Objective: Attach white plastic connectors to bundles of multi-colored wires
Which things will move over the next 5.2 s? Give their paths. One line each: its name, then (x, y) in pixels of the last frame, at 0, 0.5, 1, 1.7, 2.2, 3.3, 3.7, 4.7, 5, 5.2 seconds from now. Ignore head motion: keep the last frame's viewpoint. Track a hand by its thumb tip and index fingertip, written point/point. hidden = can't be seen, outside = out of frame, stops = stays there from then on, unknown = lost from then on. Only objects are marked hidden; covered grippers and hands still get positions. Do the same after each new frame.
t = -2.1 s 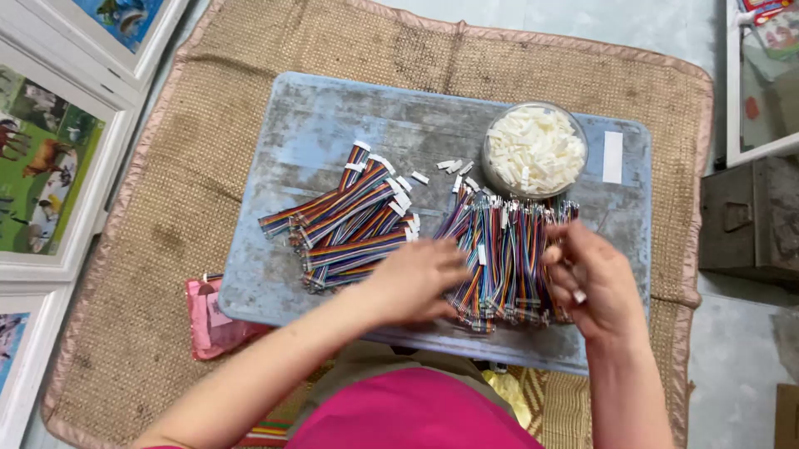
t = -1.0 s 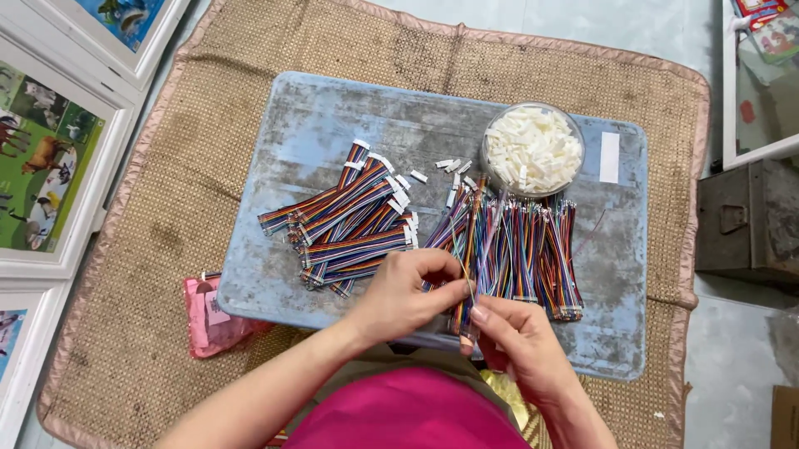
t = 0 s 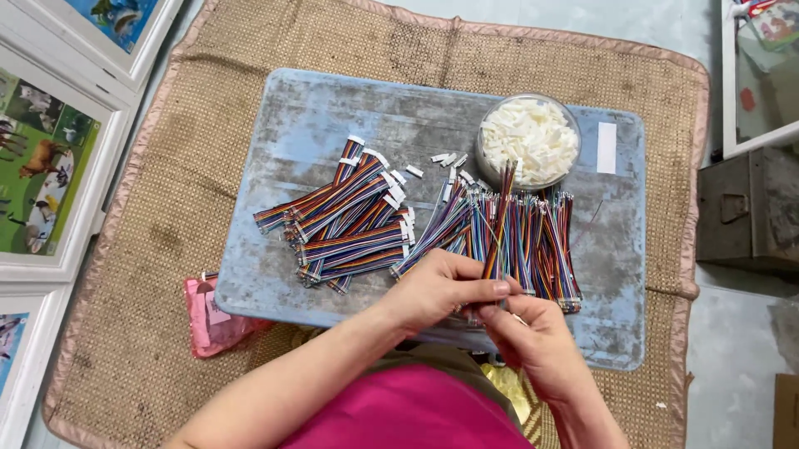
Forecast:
multi-colored wire bundle: (497, 243) (459, 264) (445, 304) (433, 308) (433, 311) (411, 311) (406, 311) (422, 286) (401, 276) (401, 287)
handful of white plastic connectors: (516, 321) (494, 340) (549, 263) (522, 313) (514, 315) (503, 278) (499, 266) (478, 312) (480, 274) (479, 265)
left hand: (506, 290)/(516, 286) (470, 199)/(480, 213) (499, 266)/(499, 278) (483, 278)/(488, 290) (483, 277)/(487, 290) (462, 279)/(461, 287) (461, 279)/(459, 286) (458, 262)/(462, 275) (436, 237)/(444, 243) (437, 249)/(444, 255)
right hand: (481, 307)/(493, 337) (458, 331)/(442, 342) (499, 244)/(495, 238) (498, 239)/(479, 246) (486, 234)/(462, 244) (471, 242)/(447, 253) (452, 247)/(449, 251) (464, 226)/(444, 238) (502, 232)/(465, 225) (475, 242)/(463, 224)

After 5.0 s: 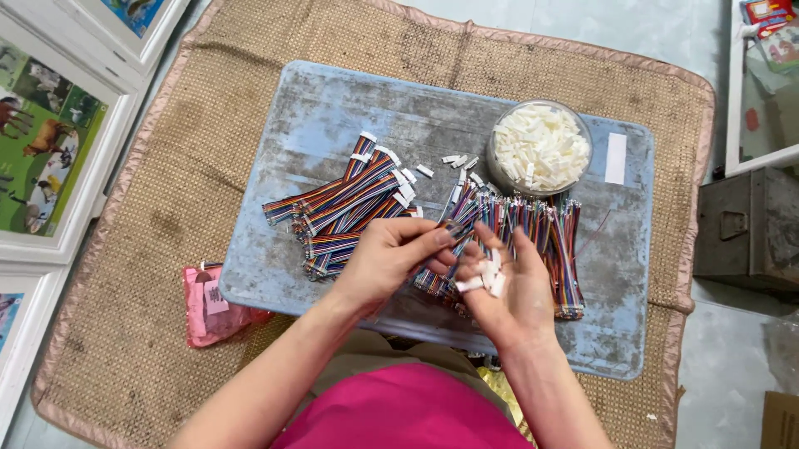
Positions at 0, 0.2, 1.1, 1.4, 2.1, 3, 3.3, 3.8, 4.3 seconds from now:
multi-colored wire bundle: (412, 272) (410, 283) (413, 285) (418, 288) (403, 293) (402, 287) (403, 285) (404, 281) (395, 291)
handful of white plastic connectors: (489, 274) (488, 266) hidden hidden hidden (516, 278) (518, 277) (521, 277) (502, 286)
white plastic connector: hidden (479, 236) (485, 273) (493, 271) (485, 283) (481, 279) (480, 279) (477, 278) (462, 280)
left hand: (449, 235)/(457, 241) (450, 247)/(456, 253) (461, 262)/(470, 267) (466, 278)/(473, 282) (460, 290)/(462, 301) (465, 286)/(462, 296) (463, 284)/(462, 296) (462, 279)/(461, 291) (453, 288)/(452, 301)
right hand: (514, 233)/(477, 224) (485, 242)/(474, 223) (456, 265)/(447, 261) (470, 277)/(463, 259) (492, 291)/(483, 282) (492, 287)/(482, 271) (489, 286)/(479, 269) (486, 285)/(481, 271) (464, 286)/(464, 272)

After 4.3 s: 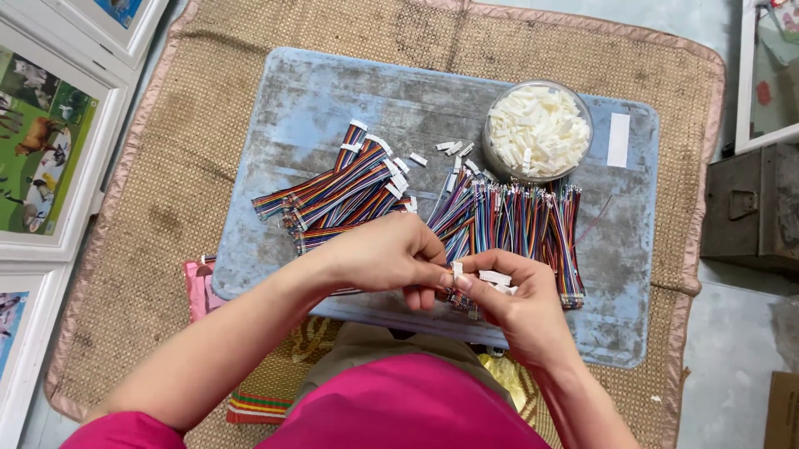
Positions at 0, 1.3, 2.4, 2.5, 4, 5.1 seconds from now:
multi-colored wire bundle: (390, 286) (404, 261) (326, 192) stops
handful of white plastic connectors: (497, 281) (495, 260) (555, 295) (555, 296) hidden hidden
white plastic connector: (458, 273) (460, 245) (387, 175) stops
left hand: (444, 285)/(444, 298) (444, 258)/(436, 268) (519, 287)/(514, 274) (521, 290)/(516, 274) (522, 260)/(525, 269) (507, 262)/(512, 272)
right hand: (458, 281)/(458, 267) (462, 255)/(458, 247) (532, 282)/(530, 285) (532, 281)/(532, 289) (524, 228)/(511, 227) (524, 229)/(499, 232)

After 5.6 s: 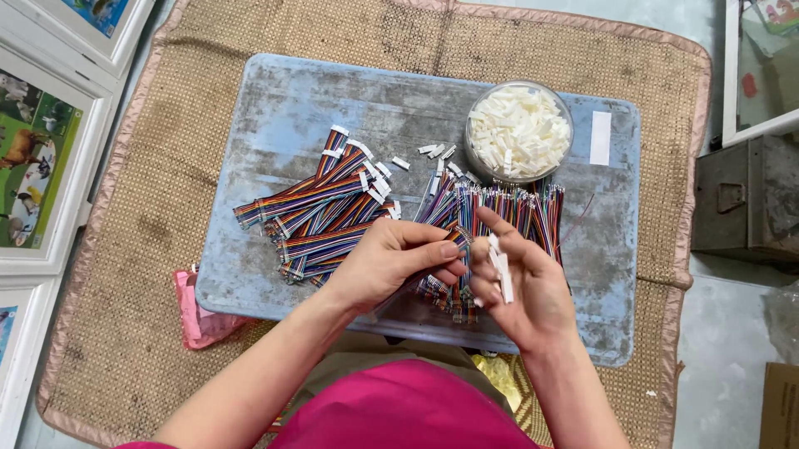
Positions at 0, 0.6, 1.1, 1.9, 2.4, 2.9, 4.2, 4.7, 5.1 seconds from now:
multi-colored wire bundle: (418, 274) (422, 279) (411, 278) (402, 279) (397, 281) (397, 282) (410, 286) (402, 295) (400, 294)
handful of white plastic connectors: (502, 269) (489, 266) (481, 274) (491, 307) (512, 311) (515, 315) (495, 324) stops
white plastic connector: hidden hidden (480, 238) (484, 258) (469, 274) (467, 273) hidden hidden hidden
left hand: (460, 254)/(467, 255) (458, 257)/(466, 257) (450, 261)/(455, 265) (449, 281)/(457, 281) (445, 285)/(449, 287) (443, 288)/(443, 291) (457, 276)/(456, 292) (454, 270)/(457, 284) (454, 269)/(454, 283)
right hand: (502, 245)/(476, 209) (484, 242)/(475, 217) (469, 246)/(465, 226) (462, 267)/(448, 258) (474, 281)/(461, 258) (477, 286)/(463, 259) (474, 267)/(463, 266) (479, 260)/(468, 266) (468, 252)/(452, 250)

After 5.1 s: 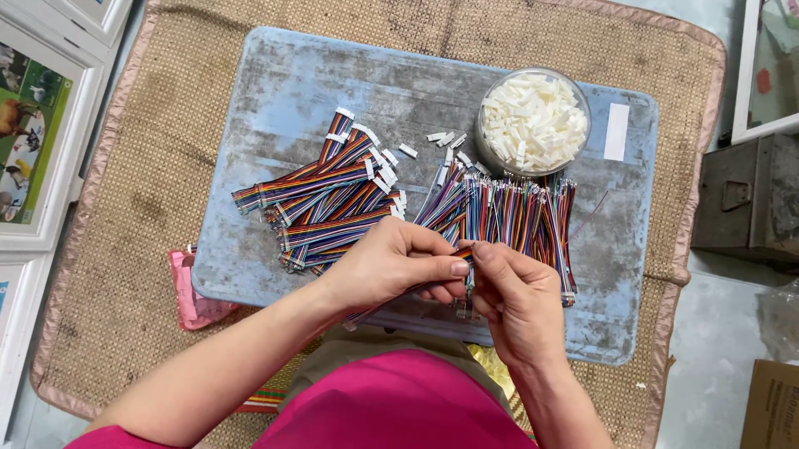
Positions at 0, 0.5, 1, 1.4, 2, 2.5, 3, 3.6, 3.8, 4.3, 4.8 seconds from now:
multi-colored wire bundle: (407, 289) (412, 299) (392, 295) (393, 294) (390, 283) (404, 281) (404, 279) (358, 200) (360, 200) (339, 217) (339, 217)
multi-colored wire bundle: hidden hidden hidden hidden hidden hidden hidden hidden hidden (519, 249) (566, 254)
handful of white plastic connectors: (501, 318) (499, 315) (506, 304) (511, 296) (520, 282) (512, 288) (503, 281) (574, 287) hidden hidden hidden
white plastic connector: hidden (459, 261) (474, 279) (475, 280) (474, 268) (468, 275) (466, 262) (386, 179) stops
left hand: (465, 266)/(464, 281) (463, 289)/(467, 300) (452, 295)/(457, 297) (452, 295)/(455, 298) (455, 283)/(457, 286) (447, 281)/(429, 303) (450, 264)/(439, 273) (341, 188)/(362, 211) (349, 207)/(354, 219) (450, 264)/(477, 204) (496, 284)/(520, 276)
right hand: (480, 248)/(462, 246) (476, 276)/(454, 245) (484, 290)/(469, 274) (484, 292)/(468, 274) (477, 279)/(473, 265) (465, 285)/(468, 273) (463, 271)/(465, 261) (570, 229)/(559, 219) (564, 242)/(553, 236) (500, 293)/(527, 296) (507, 310)/(500, 309)

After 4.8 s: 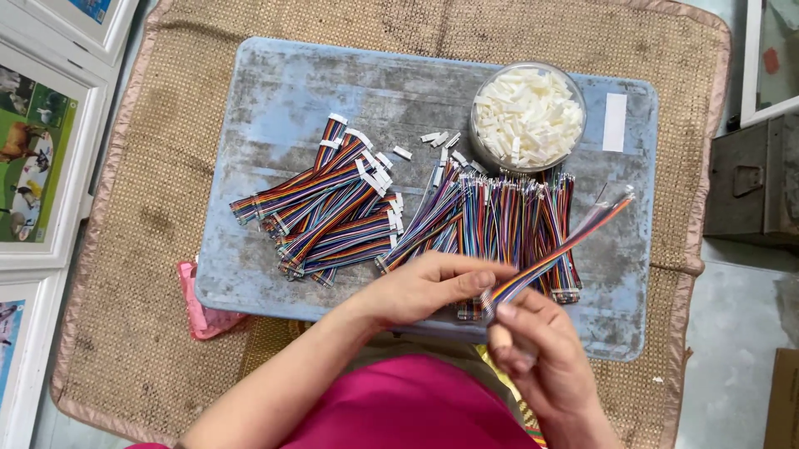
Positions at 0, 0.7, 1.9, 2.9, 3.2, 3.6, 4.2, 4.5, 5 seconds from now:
multi-colored wire bundle: (559, 249) (445, 246) (430, 302) (400, 295) (393, 296) (395, 293) (396, 292) (396, 294) (397, 288)
handful of white plastic connectors: hidden (484, 330) (491, 291) (496, 281) (501, 281) (508, 282) (518, 283) (520, 286) (512, 295)
left hand: (488, 284)/(513, 274) (452, 203)/(467, 206) (483, 279)/(484, 285) (454, 291)/(463, 293) (449, 299)/(453, 303) (450, 301)/(452, 306) (446, 300)/(449, 306) (450, 299)/(452, 308) (447, 290)/(443, 307)
right hand: (501, 309)/(495, 309) (445, 322)/(443, 332) (480, 238)/(475, 253) (466, 291)/(456, 271) (479, 291)/(465, 270) (483, 290)/(466, 271) (479, 286)/(470, 271) (481, 294)/(471, 278) (468, 285)/(468, 273)

